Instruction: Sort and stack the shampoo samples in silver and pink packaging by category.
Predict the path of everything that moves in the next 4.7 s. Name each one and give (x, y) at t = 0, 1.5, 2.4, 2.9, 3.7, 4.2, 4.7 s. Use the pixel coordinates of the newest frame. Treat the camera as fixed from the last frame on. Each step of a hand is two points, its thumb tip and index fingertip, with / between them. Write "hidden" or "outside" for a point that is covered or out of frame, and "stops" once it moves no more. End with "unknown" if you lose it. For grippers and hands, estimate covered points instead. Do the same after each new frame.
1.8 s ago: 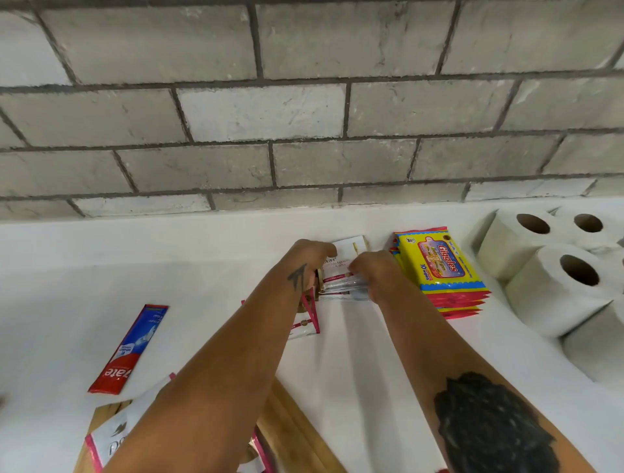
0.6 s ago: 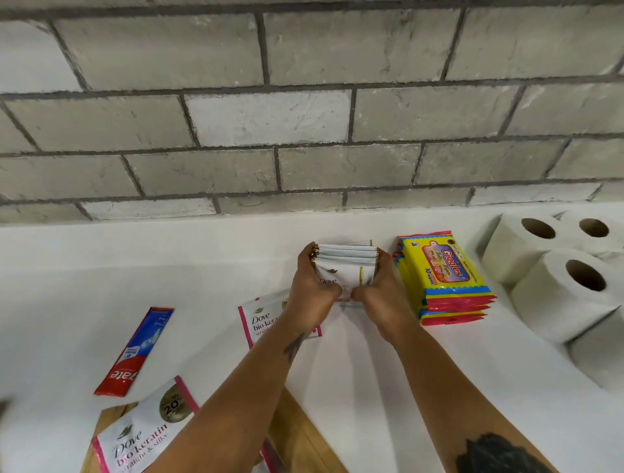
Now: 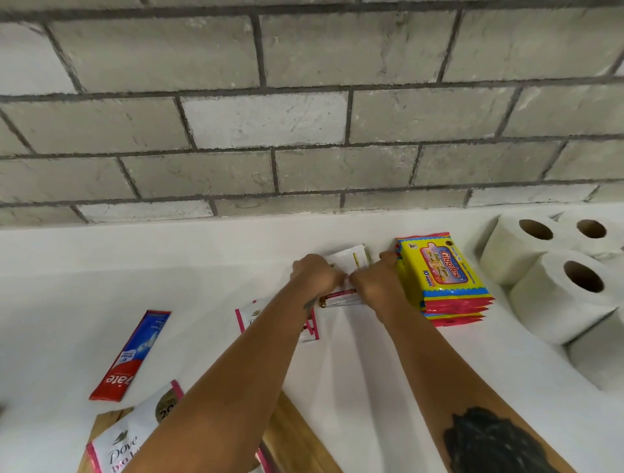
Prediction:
pink and white Dove sachet: (273, 320) (273, 320) (273, 320) (273, 320) (273, 320) (273, 320) (274, 338)
pink and white Dove sachet: (132, 434) (132, 434) (132, 434) (145, 456) (121, 400) (262, 313) (270, 314)
left hand: (342, 279)/(328, 278) (329, 261)/(333, 265) (231, 312)/(244, 285) (136, 443)/(120, 396) (128, 413)/(124, 380) (259, 315)/(238, 288) (263, 322)/(238, 296)
right hand: (355, 276)/(377, 259) (368, 267)/(364, 249) (306, 319)/(303, 289) (194, 422)/(189, 390) (176, 402)/(204, 360) (281, 309)/(297, 297) (288, 318)/(319, 311)

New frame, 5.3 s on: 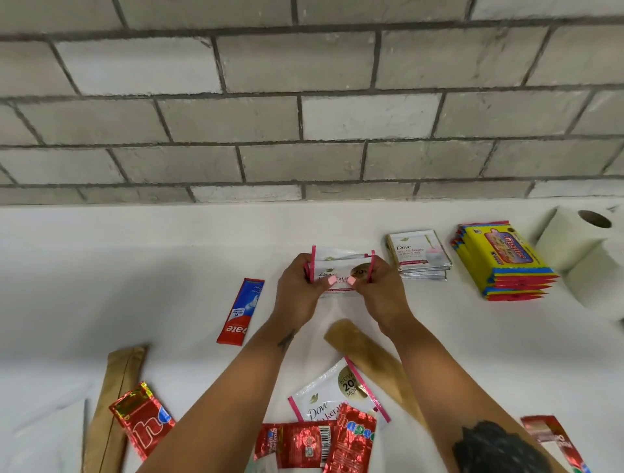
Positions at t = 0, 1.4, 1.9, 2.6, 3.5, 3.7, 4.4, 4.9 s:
pink and white Dove sachet: (342, 265) (324, 308) hidden hidden hidden hidden hidden hidden
pink and white Dove sachet: (342, 274) (323, 297) (320, 296) (320, 296) (320, 296) hidden hidden hidden
pink and white Dove sachet: (336, 396) (336, 396) (336, 396) (339, 376) (319, 320) (322, 293) (331, 290) (331, 297)
left hand: (333, 276)/(326, 259) (319, 295)/(315, 267) (322, 289)/(310, 251) (334, 405)/(316, 364) (310, 311)/(300, 302) (305, 281)/(292, 272) (319, 283)/(314, 258) (325, 294)/(313, 264)
right hand: (346, 281)/(351, 271) (331, 291)/(328, 268) (330, 288)/(338, 261) (349, 361)/(350, 338) (333, 326)/(354, 276) (342, 292)/(344, 256) (336, 286)/(332, 265) (333, 292)/(332, 269)

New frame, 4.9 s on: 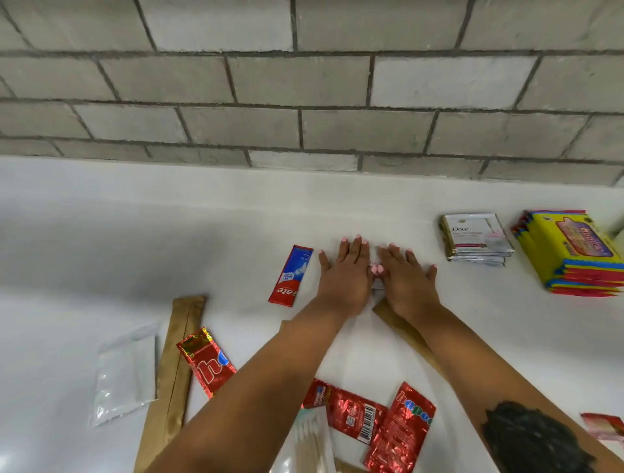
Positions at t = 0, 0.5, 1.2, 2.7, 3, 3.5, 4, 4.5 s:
pink and white Dove sachet: outside outside outside outside outside outside (317, 306) (373, 259)
left hand: (374, 268)/(363, 237) (347, 285)/(352, 257) (421, 388)/(433, 355) outside/(209, 417) outside/(193, 429) (164, 455)/(156, 394) (320, 273)/(302, 270) (353, 237)/(348, 225)
right hand: (382, 266)/(382, 244) (379, 287)/(379, 252) (480, 398)/(483, 358) (239, 393)/(239, 362) outside/(203, 418) outside/(203, 417) (343, 289)/(359, 273) (398, 252)/(394, 233)

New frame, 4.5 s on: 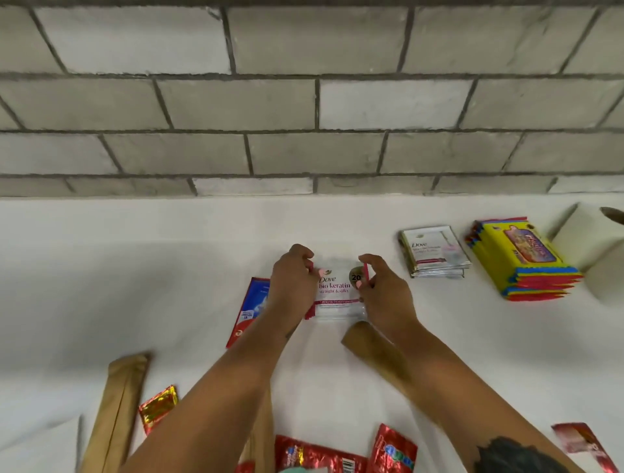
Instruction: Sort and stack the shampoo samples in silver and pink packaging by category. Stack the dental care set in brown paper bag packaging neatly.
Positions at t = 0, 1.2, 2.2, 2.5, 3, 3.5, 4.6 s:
pink and white Dove sachet: (338, 289) (350, 256) (353, 250) stops
brown paper dental kit: (395, 371) (395, 371) (395, 371) (405, 376) (408, 394) (361, 383) (319, 361)
brown paper dental kit: (261, 439) (261, 439) (261, 439) (261, 439) (261, 439) (261, 439) (245, 469)
left hand: (316, 264)/(309, 251) (344, 282)/(345, 261) (335, 320)/(337, 288) (331, 353)/(336, 319) (337, 361)/(323, 321) (341, 315)/(323, 304) (262, 386)/(233, 354)
right hand: (362, 276)/(357, 256) (364, 277)/(354, 246) (383, 341)/(375, 318) (394, 393)/(395, 367) (413, 362)/(396, 333) (366, 370)/(366, 327) (310, 366)/(312, 332)

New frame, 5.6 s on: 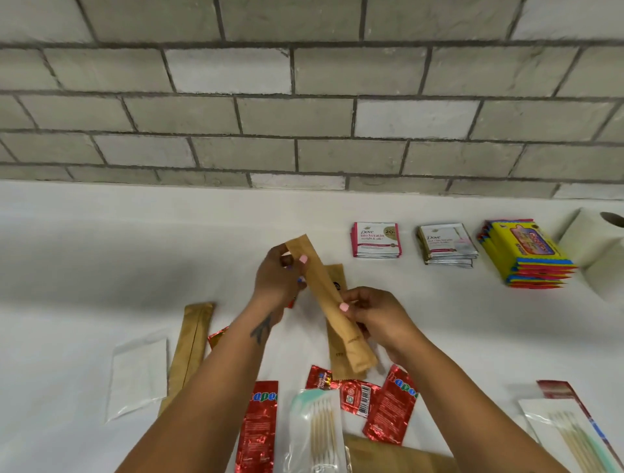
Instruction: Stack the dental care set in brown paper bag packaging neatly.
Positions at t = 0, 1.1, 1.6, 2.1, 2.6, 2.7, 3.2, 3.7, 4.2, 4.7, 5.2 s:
brown paper dental kit: (339, 332) (339, 332) (339, 332) (339, 332) (321, 319) (323, 318) (306, 308) (310, 315) (307, 303) stops
brown paper dental kit: (331, 303) (349, 319) (341, 315) (341, 315) (340, 293) (341, 289) (326, 285) (328, 307) stops
brown paper dental kit: (187, 356) (188, 394) (175, 363) (198, 316) (277, 304) (287, 308) (288, 311) (288, 320) (289, 307) stops
red and blue Colgate sachet: (294, 293) (294, 293) (288, 280) (243, 307) (235, 310) stops
left hand: (305, 257)/(301, 249) (223, 335)/(193, 313) (181, 317)/(183, 318) (197, 281)/(202, 274) (280, 274)/(276, 283) (292, 280)/(288, 285) (294, 285)/(279, 272) (319, 276)/(305, 263) (420, 353)/(419, 327) (471, 469)/(473, 439) (446, 469)/(418, 431)
right hand: (338, 307)/(335, 303) (348, 302)/(355, 278) (273, 317)/(278, 288) (231, 346)/(231, 316) (328, 309)/(322, 287) (332, 317)/(331, 294) (312, 309)/(315, 282) (331, 320)/(335, 293) (457, 391)/(448, 367) outside outside

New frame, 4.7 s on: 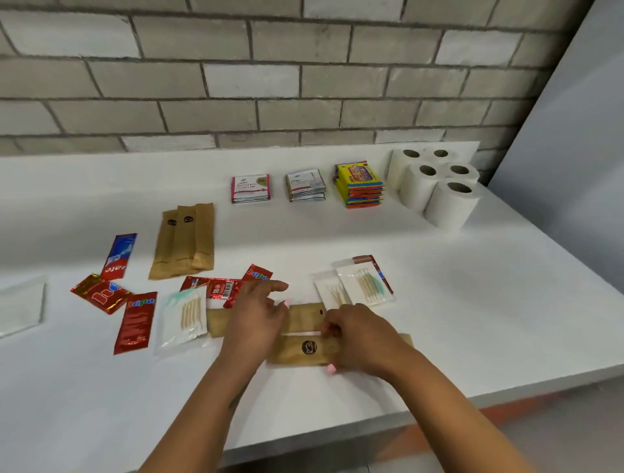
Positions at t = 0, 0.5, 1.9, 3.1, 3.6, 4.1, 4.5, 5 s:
brown paper dental kit: (331, 350) (319, 332) (176, 300) (118, 237) (146, 220) (155, 221) (152, 222) (156, 205)
brown paper dental kit: (278, 319) (278, 319) (259, 320) (233, 250) (218, 248) (211, 249) (209, 248) (208, 230)
left hand: (285, 298)/(287, 282) (254, 288)/(245, 279) (189, 283)/(189, 280) (149, 236)/(151, 241) (166, 225)/(160, 224) (174, 224)/(157, 211) (183, 281)/(182, 231) (180, 256)/(181, 211)
right hand: (325, 369)/(320, 332) (307, 336)/(315, 324) (285, 311)/(266, 308) (218, 242)/(223, 233) (199, 232)/(209, 224) (195, 227)/(197, 216) (183, 239)/(186, 223) (183, 220)/(189, 206)

